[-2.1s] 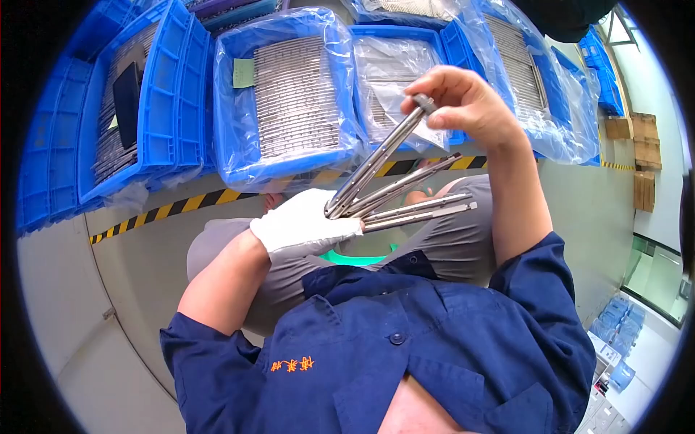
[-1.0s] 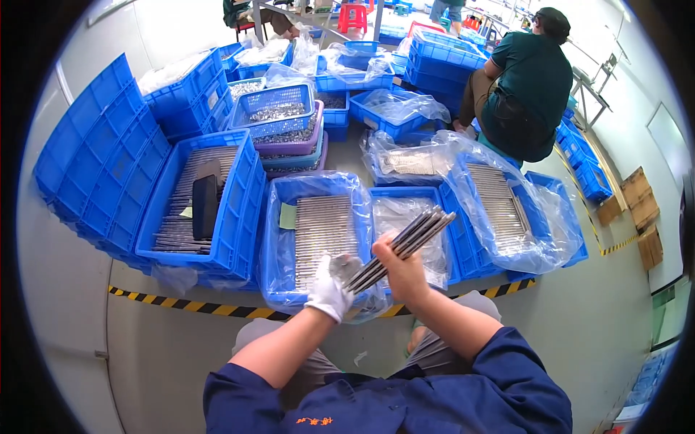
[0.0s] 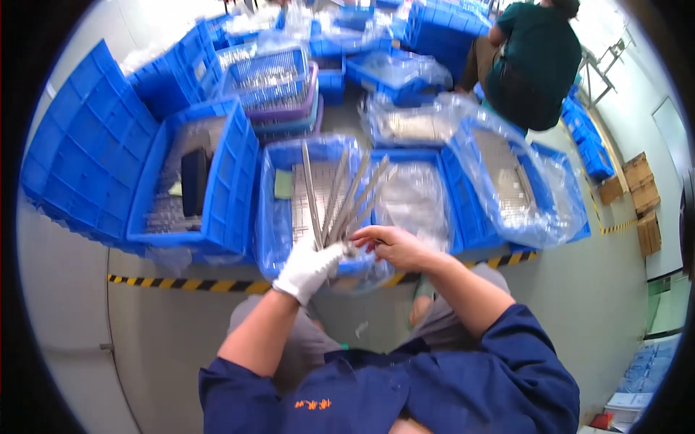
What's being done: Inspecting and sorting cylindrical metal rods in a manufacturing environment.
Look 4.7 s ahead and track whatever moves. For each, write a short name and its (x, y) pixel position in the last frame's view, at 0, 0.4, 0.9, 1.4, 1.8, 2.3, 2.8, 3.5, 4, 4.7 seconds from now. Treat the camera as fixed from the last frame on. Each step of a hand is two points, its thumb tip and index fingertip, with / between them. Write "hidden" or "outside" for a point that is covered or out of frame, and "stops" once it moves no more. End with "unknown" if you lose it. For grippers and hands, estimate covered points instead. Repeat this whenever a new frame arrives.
round metal ring gauge: hidden hidden (421, 184) (439, 192) (422, 211) (420, 200) (416, 212) (426, 213) (417, 207) (422, 210)
bundle of steel rods: (339, 212) (349, 214) (356, 217) (356, 223) (361, 228) (376, 241) (377, 244) (384, 253) (396, 272) (396, 278)
left hand: (345, 245)/(348, 247) (349, 255)/(347, 254) (357, 263)/(354, 264) (345, 270)/(342, 266) (349, 274)/(345, 268) (358, 276)/(359, 277) (358, 279)/(358, 282) (364, 288)/(362, 292) (371, 301)/(368, 306) (375, 305)/(368, 312)
right hand: (377, 254)/(353, 241) (394, 216)/(384, 204) (418, 192)/(412, 170) (436, 202)/(425, 179) (425, 225)/(415, 202) (427, 206)/(409, 193) (417, 222)/(406, 206) (427, 229)/(414, 206) (422, 211)/(405, 200) (425, 219)/(411, 203)

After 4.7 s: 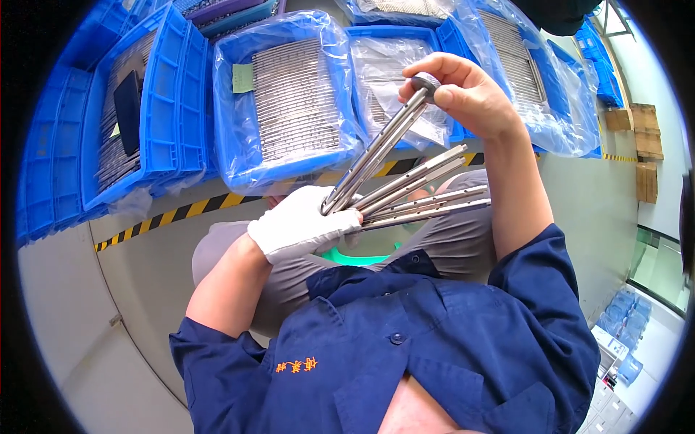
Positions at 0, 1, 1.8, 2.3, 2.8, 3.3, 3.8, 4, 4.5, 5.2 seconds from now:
round metal ring gauge: (426, 84) (480, 60) (457, 76) (451, 82) (446, 78) (456, 98) (526, 161) (552, 165) (576, 182) (572, 177)
bundle of steel rods: (389, 179) (277, 112) (297, 116) (298, 106) (295, 106) hidden hidden hidden hidden hidden
left hand: (362, 219)/(354, 226) (255, 119)/(258, 111) (299, 127)/(296, 101) (300, 105)/(298, 97) (294, 105)/(285, 91) (262, 102)/(253, 108) (423, 46)/(420, 22) (508, 75)/(524, 64) (524, 69)/(539, 76) (525, 70)/(534, 67)
right hand: (432, 97)/(408, 74) (482, 63)/(467, 42) (459, 80)/(448, 63) (453, 86)/(443, 69) (445, 84)/(435, 66) (454, 110)/(445, 86) (525, 182)/(524, 153) (552, 181)/(552, 157) (581, 192)/(574, 174) (580, 184)/(568, 169)

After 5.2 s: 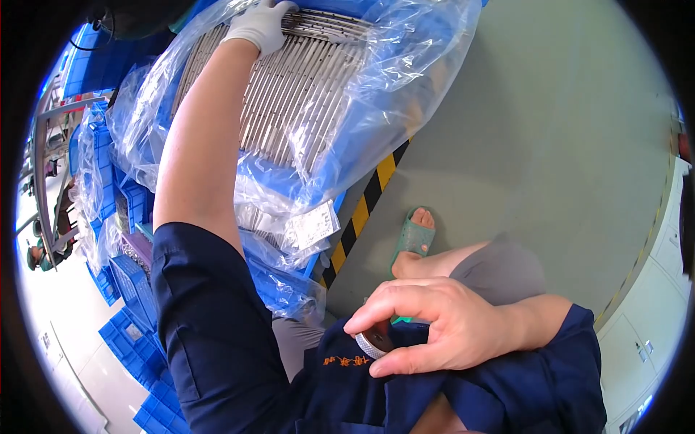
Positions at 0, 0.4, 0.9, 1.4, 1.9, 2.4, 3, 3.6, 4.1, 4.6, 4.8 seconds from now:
round metal ring gauge: (375, 342) (381, 334) (384, 339) (379, 362) (364, 382) (319, 396) hidden hidden hidden hidden hidden
bundle of steel rods: (317, 25) (316, 24) (312, 25) (315, 28) (314, 29) (156, 202) (321, 405) (251, 409) (233, 382) (231, 375) (229, 374)
left hand: (276, 33)/(280, 5) (284, 31)/outside (276, 33)/(275, 17) (276, 32)/(281, 20) (277, 37)/(278, 28) (200, 231)/(198, 222) (347, 416)/(353, 402) (300, 419)/(299, 408) (268, 392)/(267, 384) (264, 387)/(262, 374) (264, 386)/(261, 374)
right hand: (378, 373)/(357, 332) (386, 366)/(360, 326) (389, 372)/(365, 332) (386, 392)/(359, 354) (370, 412)/(344, 375) (310, 408)/(296, 390) (297, 405)/(297, 396) (256, 414)/(250, 399) (234, 395)/(230, 377) (232, 385)/(237, 373) (232, 381)/(243, 366)

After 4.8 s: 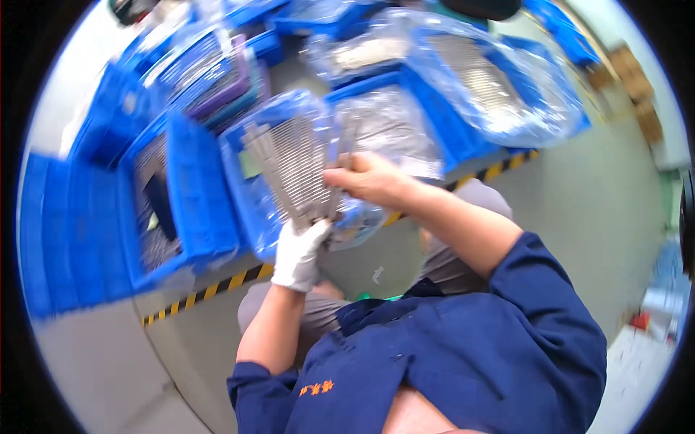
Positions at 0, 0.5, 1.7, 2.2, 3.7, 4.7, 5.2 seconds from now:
bundle of steel rods: (291, 179) (305, 172) (309, 188) (289, 200) (302, 214) (412, 299) (408, 277)
a few steel rods: (342, 165) (499, 101) (490, 112) stops
left hand: (328, 222)/(328, 212) (325, 211)/(326, 212) (331, 233)/(335, 237) (317, 235)/(323, 239) (299, 214)/(324, 214) (432, 340)/(439, 308) (434, 323)/(437, 315)
right hand: (324, 173)/(329, 182) (484, 86)/(495, 93) (411, 110)/(401, 112) (303, 190)/(303, 188) (326, 244)/(312, 247) (330, 231)/(326, 258) (367, 167)/(355, 168)

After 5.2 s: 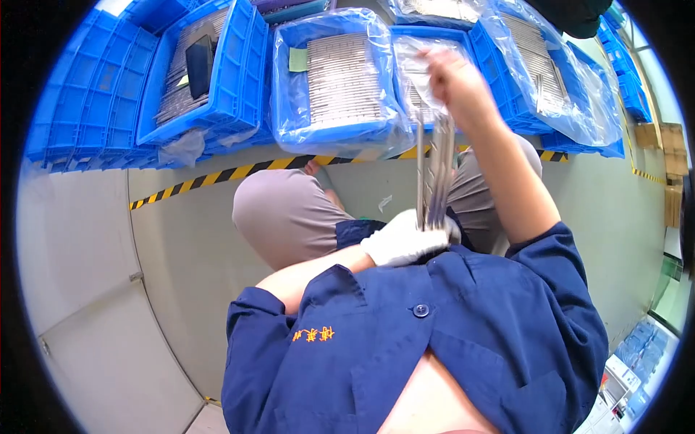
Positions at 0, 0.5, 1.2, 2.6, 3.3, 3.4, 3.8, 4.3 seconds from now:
round metal ring gauge: hidden hidden (410, 39) (426, 34) (417, 42) (415, 43) (417, 53) (411, 45)
bundle of steel rods: (434, 179) (353, 76) (346, 73) (342, 72) (356, 81) (357, 82) (362, 83) (375, 99)
left hand: (448, 235)/(450, 233) (360, 107)/(357, 127) (352, 105)/(354, 112) (341, 115)/(341, 121) (352, 124)/(349, 127) (351, 125)/(349, 129) (355, 124)/(351, 128) (355, 120)/(360, 130)
right hand: (429, 60)/(416, 62) (424, 77)/(400, 66) (415, 35)/(399, 31) (433, 38)/(416, 25) (422, 43)/(408, 38) (419, 46)/(406, 39) (414, 64)/(405, 52) (417, 46)/(403, 43)

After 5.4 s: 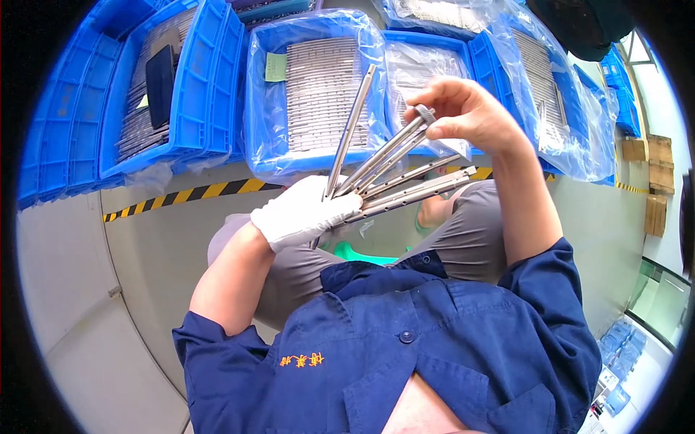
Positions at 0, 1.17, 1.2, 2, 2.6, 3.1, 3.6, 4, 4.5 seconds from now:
round metal ring gauge: (425, 115) (440, 108) (438, 113) hidden hidden hidden hidden (429, 77) (431, 80)
bundle of steel rods: (380, 168) (402, 206) (402, 207) (347, 174) (418, 111) (388, 112) (355, 109) (351, 105) (349, 102)
left hand: (364, 203)/(352, 213) (380, 233)/(376, 230) (381, 235)/(376, 230) (363, 193)/(367, 201) (332, 115)/(373, 113) (393, 176)/(394, 179) (355, 164)/(353, 175) (351, 161)/(351, 171) (343, 165)/(340, 174)
right hand: (431, 131)/(413, 99) (447, 120)/(422, 94) (445, 126)/(421, 98) (364, 173)/(346, 157) (366, 119)/(369, 116) (392, 105)/(384, 121) (403, 136)/(381, 125) (438, 71)/(416, 58) (438, 85)/(422, 59)

